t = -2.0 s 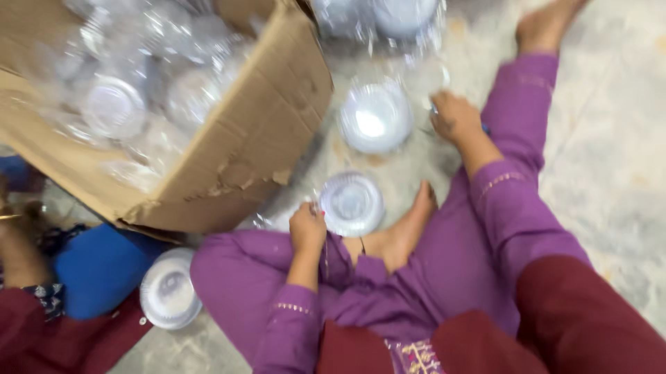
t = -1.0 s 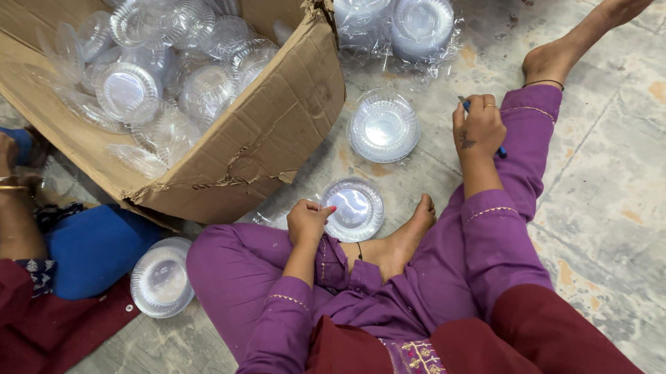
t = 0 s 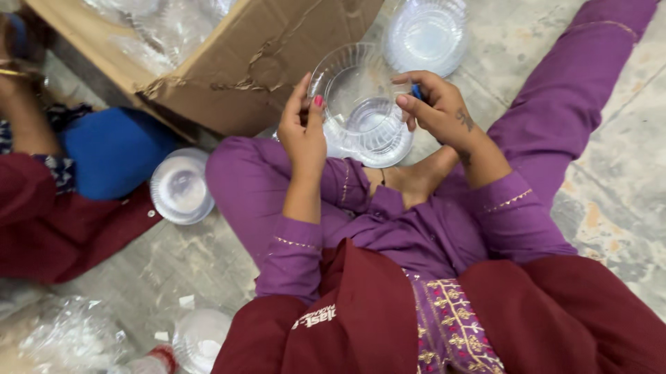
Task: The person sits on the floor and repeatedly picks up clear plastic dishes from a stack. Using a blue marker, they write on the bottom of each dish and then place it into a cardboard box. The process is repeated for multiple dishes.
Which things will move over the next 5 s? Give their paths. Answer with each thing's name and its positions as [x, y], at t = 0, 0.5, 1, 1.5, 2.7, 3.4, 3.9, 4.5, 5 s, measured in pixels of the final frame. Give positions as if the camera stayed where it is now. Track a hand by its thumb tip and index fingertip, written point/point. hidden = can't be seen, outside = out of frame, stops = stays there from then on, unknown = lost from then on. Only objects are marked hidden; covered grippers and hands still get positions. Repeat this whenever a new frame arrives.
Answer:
blue pen-like tool: [416, 92] [405, 133] [437, 124] [448, 124] [471, 117] [446, 95] [404, 114] [455, 106] [459, 136]
clear plastic dish: [359, 96] [366, 85] [380, 79] [385, 149] [409, 57] [430, 28] [422, 42] stops
clear plastic dish: [373, 133] [373, 133] [373, 133] [373, 133] [373, 133] [373, 133] [376, 133] [387, 88] [428, 73]
left hand: [320, 101]/[308, 78] [357, 154]/[318, 122] [423, 197]/[388, 150] [335, 152]/[327, 122] [442, 183]/[355, 128] [437, 196]/[415, 142] [363, 154]/[338, 139] [357, 130]/[320, 96] [415, 154]/[385, 112]
right hand: [401, 102]/[395, 83] [408, 98]/[419, 77] [427, 99]/[444, 77] [423, 118]/[406, 106] [465, 89]/[523, 49] [441, 61]/[469, 54] [389, 126]/[409, 118] [436, 83]/[455, 49] [462, 102]/[506, 70]

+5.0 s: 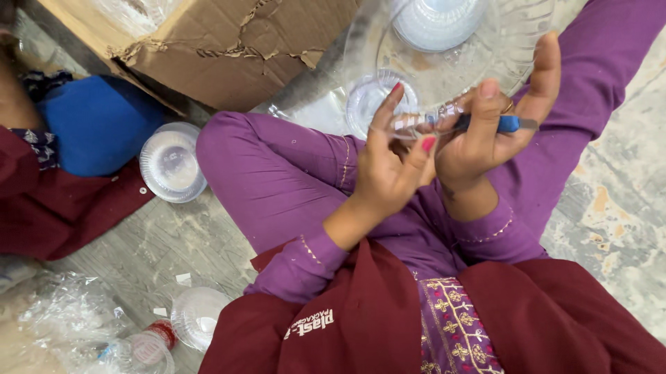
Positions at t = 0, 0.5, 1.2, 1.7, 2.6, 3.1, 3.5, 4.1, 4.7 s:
blue pen-like tool: [479, 123] [503, 99] [483, 74] [454, 66] [423, 97] [440, 82] [425, 118] [430, 136] [435, 141]
clear plastic dish: [447, 47] [395, 41] [423, 5] [434, 16] stops
clear plastic dish: [381, 106] [381, 106] [381, 106] [381, 106] [386, 122] [376, 98] [353, 82] [359, 151] [380, 157]
left hand: [428, 142]/[396, 92] [352, 104]/[351, 63] [352, 82]/[357, 56] [363, 114]/[335, 107] [356, 123]/[345, 111] [342, 108]/[324, 90] [315, 81]/[311, 71] [324, 105]/[320, 69] [339, 108]/[336, 69]
right hand: [486, 83]/[541, 45] [535, 76]/[515, 43] [466, 48]/outside [437, 67]/[465, 49] [408, 110]/[427, 93] [419, 82]/[423, 79] [415, 82]/[399, 76] [417, 222]/[432, 146] [425, 226]/[422, 141]

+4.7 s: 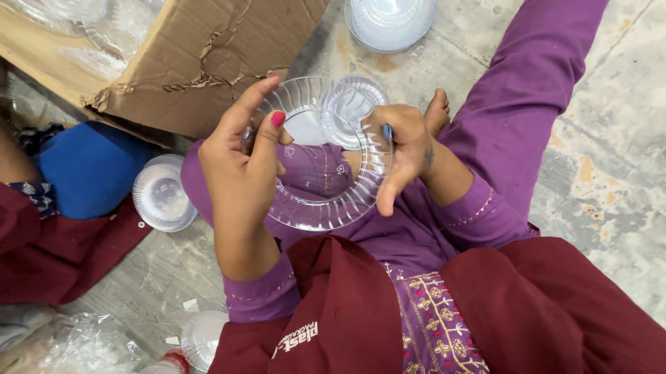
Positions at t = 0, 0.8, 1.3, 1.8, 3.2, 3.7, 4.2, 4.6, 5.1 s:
blue pen-like tool: [387, 132] [396, 129] [394, 133] [395, 134] hidden hidden hidden [362, 120] [354, 112]
clear plastic dish: [317, 153] [328, 149] [327, 147] [323, 142] hidden hidden hidden [303, 108] [297, 85]
right hand: [391, 215]/[376, 133] [398, 205]/[393, 135] [394, 201]/[392, 138] [393, 194]/[390, 136] unknown

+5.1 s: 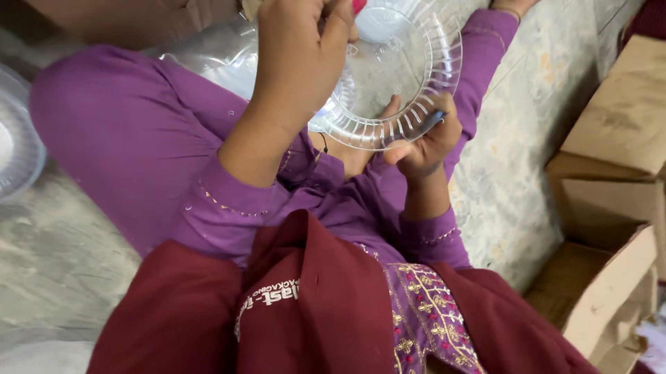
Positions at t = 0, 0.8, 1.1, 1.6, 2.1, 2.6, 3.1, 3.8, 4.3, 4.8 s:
blue pen-like tool: [433, 121] [434, 121] [420, 126] [412, 122] [404, 118] [397, 114] [388, 110] [379, 109] [389, 85] [364, 90]
clear plastic dish: [383, 71] [385, 71] [374, 70] [369, 63] [369, 57] [367, 53] [365, 53] [355, 41] outside outside
left hand: outside/[347, 18] [352, 7]/outside [348, 11]/outside [338, 11]/outside [336, 6]/outside outside outside outside [312, 56]/[287, 35] [290, 82]/[278, 71]
right hand: [386, 163]/[414, 104] [372, 163]/[426, 101] [371, 155]/[405, 115] [380, 141]/[398, 113] [389, 126]/[395, 110] [353, 128]/[389, 101] [361, 114]/[383, 101] [371, 107]/[387, 89] [397, 41]/[384, 55] [345, 98]/[363, 90]

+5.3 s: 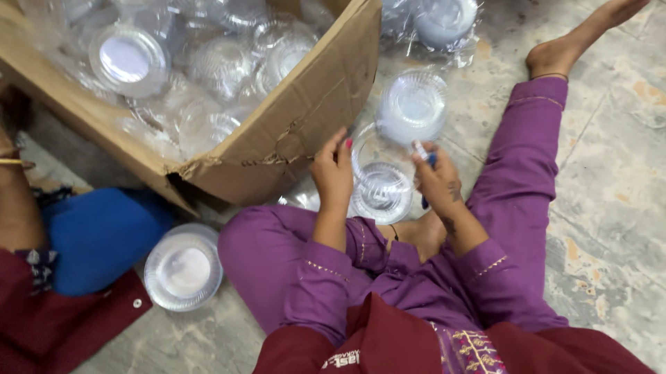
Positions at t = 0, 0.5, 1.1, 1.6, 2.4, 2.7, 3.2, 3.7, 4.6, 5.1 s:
blue pen-like tool: [429, 175] [468, 171] [472, 177] [479, 221] [441, 220] [438, 144] [428, 164] [419, 180] [459, 171] [447, 236]
clear plastic dish: [387, 161] [420, 109] [405, 140] [406, 154] [398, 135] [418, 104] [404, 123] stops
clear plastic dish: [381, 193] [381, 193] [381, 193] [381, 193] [381, 193] [381, 193] [379, 195] [394, 193] [400, 172] [385, 263]
left hand: [348, 143]/[347, 135] [403, 180]/[362, 147] [380, 205]/[351, 162] [363, 176]/[339, 143] [362, 163]/[317, 133] [367, 148]/[355, 133] [367, 193]/[352, 186] [384, 195]/[370, 175] [353, 142]/[354, 123] [397, 215]/[408, 204]
right hand: [415, 157]/[419, 146] [467, 140]/[496, 116] [467, 150]/[486, 118] [455, 196]/[496, 166] [423, 197]/[481, 159] [436, 118]/[468, 104] [392, 197]/[415, 179] [395, 197]/[433, 170] [483, 151]/[464, 136] [481, 324]/[455, 246]

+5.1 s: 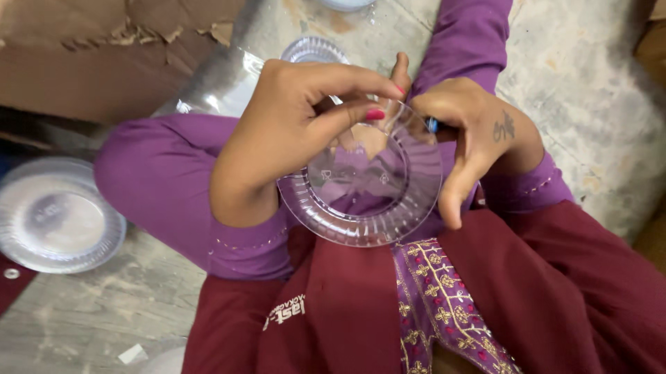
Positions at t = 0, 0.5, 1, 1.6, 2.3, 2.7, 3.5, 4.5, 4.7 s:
blue pen-like tool: [432, 125] [432, 130] [438, 128] [426, 116] [435, 117] [433, 113] [424, 103] [426, 109] [420, 106]
clear plastic dish: [360, 169] [361, 173] [352, 153] [356, 159] [362, 145] [361, 127] [357, 104] [360, 89] [356, 82]
left hand: [377, 104]/[393, 85] [379, 105]/[394, 87] [360, 82]/[374, 61] [371, 93]/[385, 73] [358, 77]/[374, 59] [356, 65]/[368, 49] [336, 44]/[348, 23] [342, 55]/[337, 17] [330, 53]/[329, 1]
right hand: [470, 218]/[439, 136] [457, 217]/[440, 141] [444, 189]/[436, 136] [445, 204]/[417, 131] [446, 182]/[440, 126] [439, 158]/[428, 121] [418, 162]/[429, 114] [410, 142]/[413, 109] [394, 162]/[402, 97]

